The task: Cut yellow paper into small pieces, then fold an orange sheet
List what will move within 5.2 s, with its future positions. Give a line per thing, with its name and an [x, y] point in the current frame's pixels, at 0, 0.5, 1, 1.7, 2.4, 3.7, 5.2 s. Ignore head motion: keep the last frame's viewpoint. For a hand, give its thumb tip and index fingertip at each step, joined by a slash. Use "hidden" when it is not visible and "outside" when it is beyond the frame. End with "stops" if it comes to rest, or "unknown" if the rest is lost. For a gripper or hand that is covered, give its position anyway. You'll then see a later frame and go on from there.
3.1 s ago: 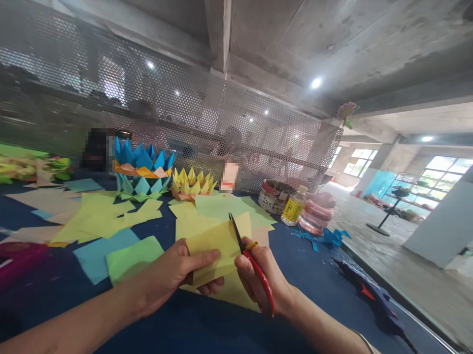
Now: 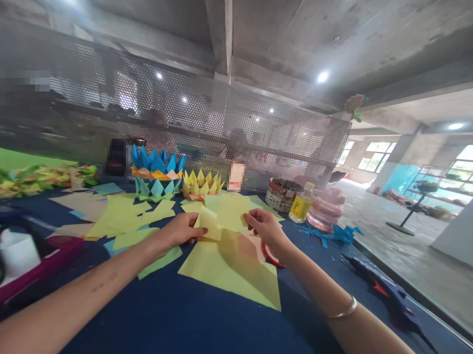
small yellow paper square: [210, 224] [217, 233] [209, 224] [211, 237] [213, 240] [213, 241] [209, 237]
large yellow paper sheet: [233, 267] [233, 267] [238, 272] [235, 252] [235, 250] [235, 252] [235, 239]
left hand: [212, 231]/[207, 228] [217, 220]/[213, 223] [214, 217]/[211, 216] [216, 229]/[213, 222] [223, 228]/[222, 231] [221, 234]/[220, 237] [218, 237]/[219, 234]
right hand: [244, 214]/[248, 220] [231, 230]/[237, 237] [235, 268]/[245, 260] [235, 233]/[239, 240] [238, 230]/[237, 236] [235, 230]/[237, 236] [257, 210]/[255, 213]

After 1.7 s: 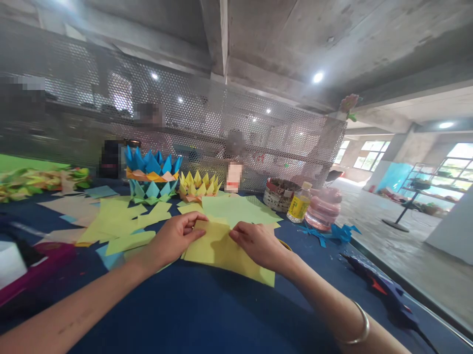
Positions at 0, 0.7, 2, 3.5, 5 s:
red and yellow scissors: [285, 245] [285, 245] [285, 245] [285, 245] [240, 243]
small yellow paper square: [208, 239] [210, 242] [210, 243] [206, 240] [197, 213]
large yellow paper sheet: [233, 254] [233, 252] [232, 254] [233, 241] [218, 200]
left hand: [213, 231]/[209, 224] [220, 230]/[219, 233] [218, 236]/[218, 239] [215, 239]/[216, 236] [205, 213]/[204, 211]
right hand: [232, 234]/[237, 242] [235, 232]/[235, 238] [233, 231]/[235, 237] [255, 211]/[253, 214] [235, 242]/[233, 248]

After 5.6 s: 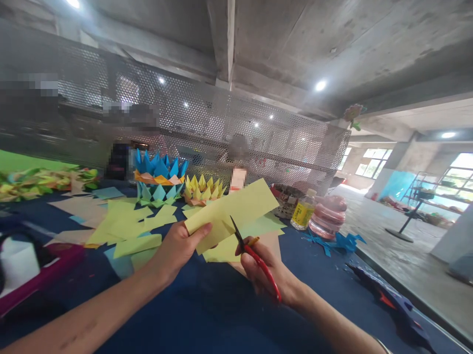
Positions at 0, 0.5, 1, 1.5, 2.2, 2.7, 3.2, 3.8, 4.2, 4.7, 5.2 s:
red and yellow scissors: [251, 253] [251, 254] [250, 255] [252, 255] [251, 256] [255, 257] [255, 257] [259, 257] [259, 257] [261, 253] [292, 239]
small yellow paper square: [208, 224] [209, 225] [210, 225] [214, 235] [215, 236] [220, 243] [220, 243] [222, 248] [222, 248] [217, 241] [214, 238]
large yellow paper sheet: [233, 213] [235, 214] [236, 214] [241, 224] [241, 224] [245, 226] [246, 227] [250, 227] [250, 227] [261, 243] [273, 260]
left hand: [220, 225]/[219, 222] [221, 224]/[220, 223] [220, 224]/[219, 224] [226, 234]/[227, 229] [226, 232]/[228, 228] [230, 239]/[231, 236] [231, 238]/[232, 234] [235, 247]/[239, 237] [234, 246]/[239, 235] [229, 237]/[230, 232] [223, 235]/[223, 236]
right hand: [241, 255]/[238, 258] [239, 253]/[246, 264] [236, 253]/[245, 263] [239, 254]/[247, 266] [236, 256]/[248, 267] [239, 255]/[245, 265] [239, 256]/[244, 262] [243, 254]/[248, 266] [242, 252]/[245, 261] [242, 247]/[251, 262] [273, 232]/[286, 239]

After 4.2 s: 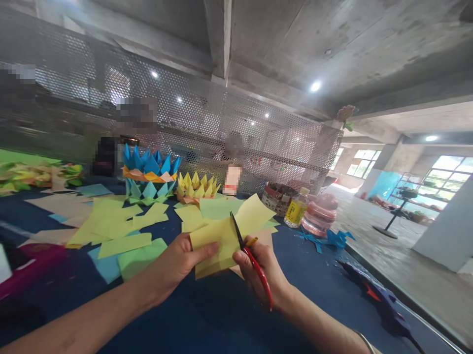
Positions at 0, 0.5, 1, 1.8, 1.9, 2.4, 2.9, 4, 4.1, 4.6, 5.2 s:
red and yellow scissors: [248, 255] [250, 250] [284, 236] [277, 240] [275, 237] [284, 247] stops
small yellow paper square: [214, 246] [209, 239] [206, 236] [211, 246] [211, 246] [198, 237] [193, 226] [205, 225] [209, 234] [217, 243] [218, 244]
large yellow paper sheet: [244, 225] [254, 240] [266, 257] [266, 257] [266, 257] [264, 260] [244, 250] [243, 234] [243, 235] [243, 242] [235, 243]
left hand: [227, 244]/[232, 233] [222, 235]/[223, 230] [216, 233]/[216, 234] [223, 244]/[221, 245] [222, 245]/[219, 246] [202, 227]/[193, 239] [189, 213]/[186, 218] [211, 220]/[209, 223] [217, 229]/[215, 227] [224, 243]/[223, 236] [226, 239]/[231, 232]
right hand: [234, 250]/[237, 259] [234, 245]/[243, 259] [266, 230]/[278, 237] [281, 238]/[276, 237] [273, 236]/[268, 233] [254, 246]/[259, 241] [252, 232]/[253, 235] [256, 227]/[259, 223] [256, 227]/[258, 222] [246, 235]/[245, 226] [237, 243]/[231, 240]

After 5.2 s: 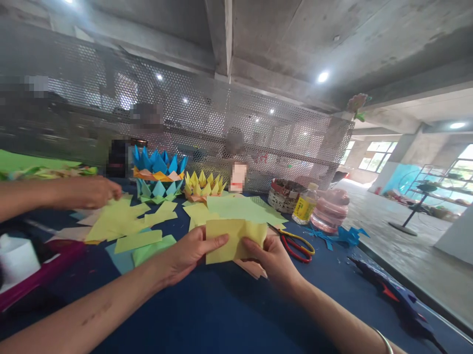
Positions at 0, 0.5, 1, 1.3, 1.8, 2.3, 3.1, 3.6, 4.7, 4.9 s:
small yellow paper square: [225, 241] [226, 238] [227, 238] [228, 240] [229, 242] [227, 247] [227, 250] [225, 254] [220, 239] [220, 239]
large yellow paper sheet: [242, 240] [243, 238] [242, 238] [242, 240] [243, 241] [240, 245] [239, 248] [237, 250] [230, 235] [230, 235]
left hand: [233, 236]/[238, 229] [233, 231]/[236, 236] [233, 230]/[236, 235] [234, 233]/[237, 237] [237, 240]/[239, 241] [238, 243]/[241, 239] [238, 246]/[241, 237] [236, 247]/[240, 241] [227, 235]/[226, 238] [227, 235]/[224, 241]
right hand: [245, 239]/[238, 236] [245, 236]/[239, 232] [244, 237]/[239, 233] [242, 238]/[238, 233] [245, 237]/[239, 234] [243, 241]/[237, 240] [242, 243]/[236, 244] [240, 246]/[240, 252] [295, 243]/[290, 241] [292, 244]/[289, 234]

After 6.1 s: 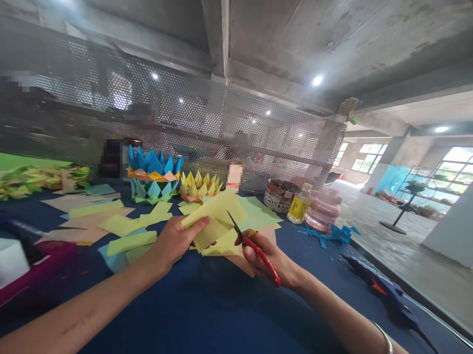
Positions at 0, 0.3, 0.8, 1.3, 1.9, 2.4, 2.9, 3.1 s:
small yellow paper square: [206, 222] [207, 223] [208, 225] [208, 224] [213, 232] [213, 233] [214, 236] [217, 241]
large yellow paper sheet: [218, 216] [219, 217] [220, 219] [220, 219] [224, 226] [224, 228] [225, 230] [227, 235]
left hand: [215, 219]/[213, 223] [216, 220]/[214, 223] [216, 221]/[214, 224] [217, 220]/[215, 224] [222, 228]/[218, 237] [222, 228]/[224, 231] [224, 230]/[226, 232] [227, 234]/[229, 239]
right hand: [244, 247]/[237, 250] [242, 247]/[237, 251] [239, 245]/[241, 253] [239, 249]/[247, 257] [240, 248]/[247, 258] [237, 250]/[244, 257] [237, 251]/[247, 259] [240, 251]/[242, 259]

